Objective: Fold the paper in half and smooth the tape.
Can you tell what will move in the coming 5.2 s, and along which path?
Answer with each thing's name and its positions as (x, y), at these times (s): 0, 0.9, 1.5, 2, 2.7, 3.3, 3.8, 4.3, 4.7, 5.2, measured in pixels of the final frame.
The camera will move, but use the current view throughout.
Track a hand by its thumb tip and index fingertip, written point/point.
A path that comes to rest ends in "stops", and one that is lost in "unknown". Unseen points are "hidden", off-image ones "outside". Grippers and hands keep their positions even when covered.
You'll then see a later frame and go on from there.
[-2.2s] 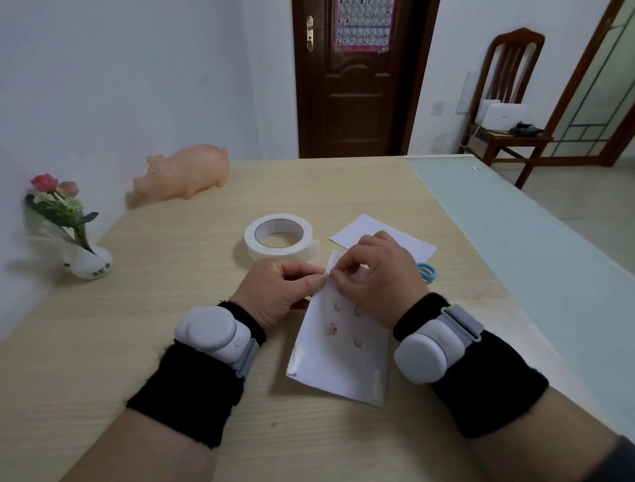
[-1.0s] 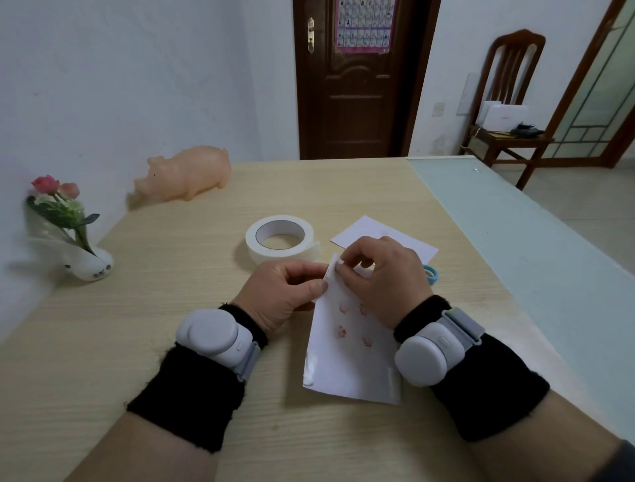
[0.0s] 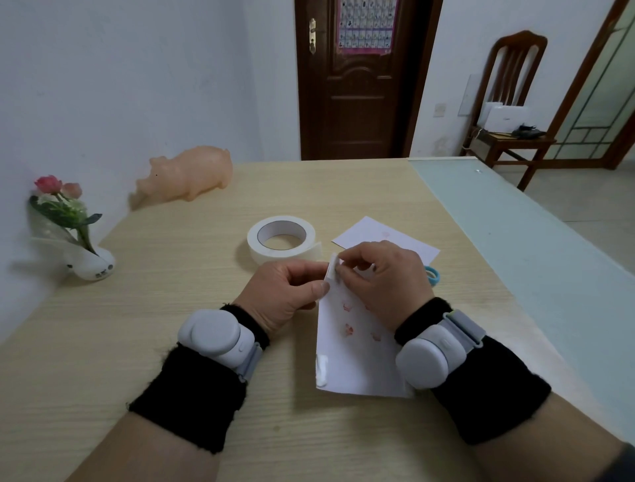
white paper with taped corners: (357, 338) (357, 345) (372, 344) (371, 344) (368, 344) (370, 345) (372, 347) (367, 346) (366, 340) (359, 324)
left hand: (336, 284)/(343, 264) (332, 290)/(343, 271) (328, 274)/(334, 280) (325, 275)/(326, 282) (320, 270)/(321, 277) (322, 272)/(326, 279) (324, 274)/(327, 282) (321, 270)/(324, 277) (317, 267)/(318, 274) (311, 263)/(310, 271)
right hand: (339, 263)/(339, 262) (344, 267)/(346, 270) (338, 277)/(344, 278) (333, 280)/(341, 281) (330, 273)/(326, 273) (331, 280)/(333, 278) (333, 280)/(336, 282) (336, 281)/(343, 282) (336, 273)/(329, 259) (337, 281)/(338, 282)

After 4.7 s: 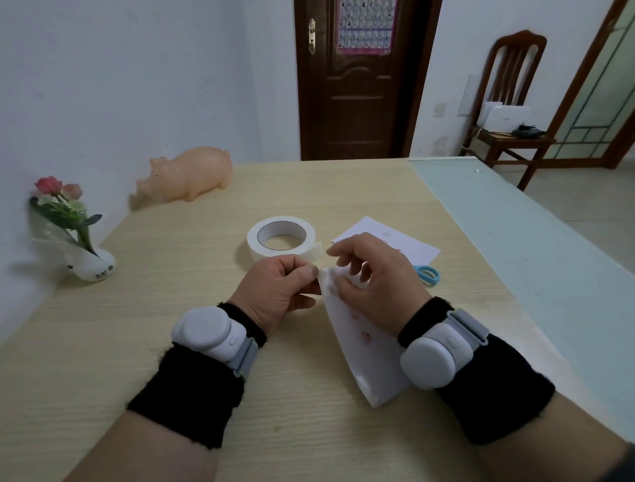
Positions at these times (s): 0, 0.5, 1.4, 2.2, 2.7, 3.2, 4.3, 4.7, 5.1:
white paper with taped corners: (366, 340) (359, 324) (322, 267) (335, 281) (339, 315) (349, 326) (353, 338) (357, 336) (359, 334)
left hand: (317, 267)/(318, 274) (311, 263)/(310, 271) (262, 243)/(267, 251) (281, 256)/(268, 263) (301, 259)/(299, 267) (313, 271)/(309, 276) (319, 274)/(321, 280) (327, 279)/(327, 282) (329, 280)/(331, 282)
right hand: (336, 274)/(329, 260) (337, 281)/(338, 283) (389, 251)/(382, 253) (365, 262)/(353, 260) (365, 277)/(345, 281) (342, 263)/(338, 262) (335, 275)/(333, 277) (326, 278)/(334, 283) (334, 278)/(334, 283)

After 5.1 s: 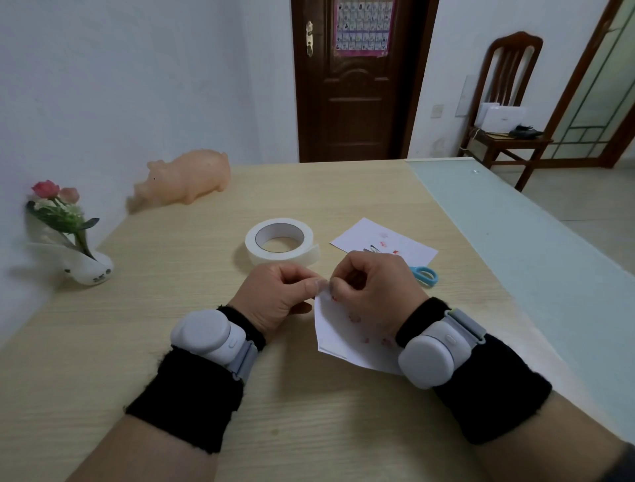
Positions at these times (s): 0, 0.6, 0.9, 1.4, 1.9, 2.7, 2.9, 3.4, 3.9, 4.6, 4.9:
white paper with taped corners: (357, 336) (357, 338) (357, 339) (355, 329) (349, 318) (299, 255) (295, 251) stops
blue-handled scissors: (420, 274) (420, 274) (420, 274) (420, 274) (420, 274) (420, 274) (420, 274) (420, 274) (420, 274) (420, 274) (390, 266)
small white tape backing strip: hidden hidden hidden (336, 280) (350, 278) (371, 275) stops
left hand: (327, 282)/(329, 284) (326, 284)/(329, 287) (328, 283)/(329, 287) (322, 277)/(323, 282) (309, 268)/(308, 273) (235, 239)/(241, 244) stops
right hand: (332, 280)/(331, 285) (331, 282)/(332, 286) (333, 282)/(333, 286) (342, 276)/(344, 282) (353, 269)/(354, 276) (382, 269)/(377, 275) (385, 270)/(379, 274) (382, 274)/(386, 277) (382, 275)/(391, 276) (397, 259)/(391, 255) (400, 269)/(406, 262)

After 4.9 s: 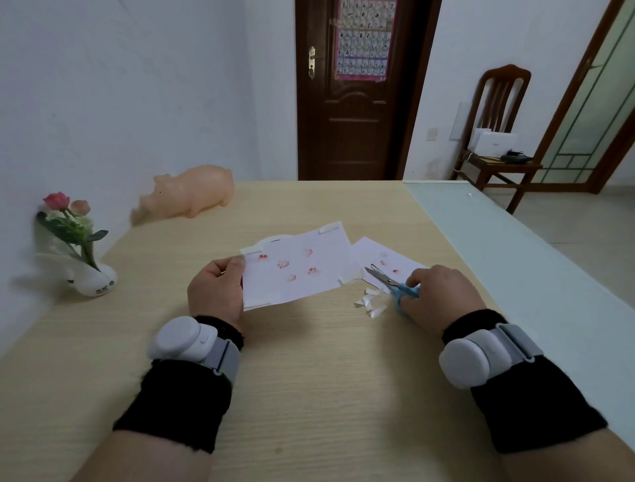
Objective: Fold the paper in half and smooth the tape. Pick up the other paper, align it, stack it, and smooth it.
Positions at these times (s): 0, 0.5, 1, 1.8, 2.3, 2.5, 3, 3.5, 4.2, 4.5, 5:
white paper with taped corners: (301, 266) (292, 258) (288, 254) (296, 258) (331, 317) (334, 320) (338, 326) (342, 331) (345, 341) stops
white paper with red paw prints: (387, 263) (387, 263) (387, 263) (384, 268) (382, 266) (382, 263) (387, 260) (402, 224) (348, 264) (339, 266) (315, 232)
blue-handled scissors: (395, 286) (395, 286) (337, 304) (365, 285) stops
left hand: (238, 255)/(244, 261) (234, 255)/(239, 262) (230, 253)/(236, 257) (239, 254)/(244, 262) (281, 276)/(282, 276) (281, 282)/(285, 281) (287, 294)/(289, 288) (294, 302)/(292, 292) (284, 249)/(307, 283) (295, 270)/(301, 269) (272, 254)/(278, 254)
right hand: (401, 288)/(405, 281) (409, 288)/(415, 284) (344, 302)/(347, 297) (409, 274)/(404, 263) (417, 272)/(416, 268) (418, 274)/(418, 267) (420, 277)/(418, 274) (423, 251)/(428, 256) (403, 257)/(395, 249) (391, 268)/(386, 247) (384, 282)/(394, 294)

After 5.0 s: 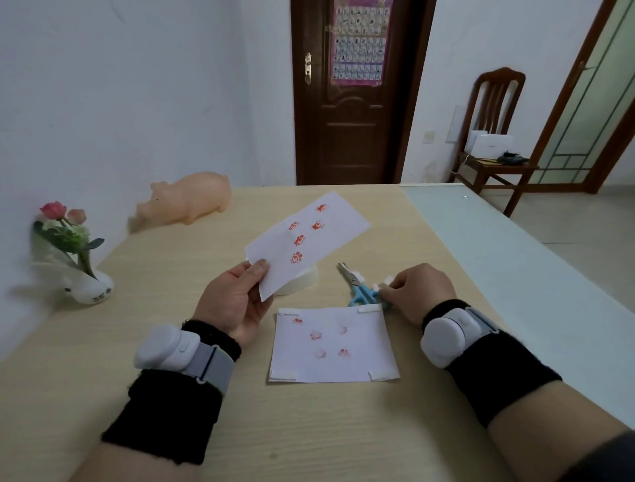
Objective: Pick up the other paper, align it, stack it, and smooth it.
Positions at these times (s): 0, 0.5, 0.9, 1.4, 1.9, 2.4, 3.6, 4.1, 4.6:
white paper with taped corners: (333, 344) (333, 344) (310, 346) (311, 343) (335, 393) stops
white paper with red paw prints: (306, 238) (308, 242) (306, 244) (318, 256) (323, 246) (329, 283) (327, 313) (331, 331) (330, 335)
blue-handled scissors: (361, 290) (378, 287) (386, 304) stops
left hand: (266, 259)/(272, 260) (269, 262)/(276, 263) (268, 263)/(274, 263) (275, 268)/(284, 269) (281, 260)/(287, 261) (288, 290)/(293, 293) (276, 306)/(279, 316) (282, 323)/(269, 318) (282, 327)/(269, 321)
right hand: (379, 285)/(389, 297) (399, 274)/(403, 282) (313, 364)/(309, 328) (325, 349)/(309, 317) (372, 301)/(366, 301) (368, 300)/(364, 296) (377, 310)/(383, 314) (381, 328)/(386, 313) (379, 331)/(385, 316)

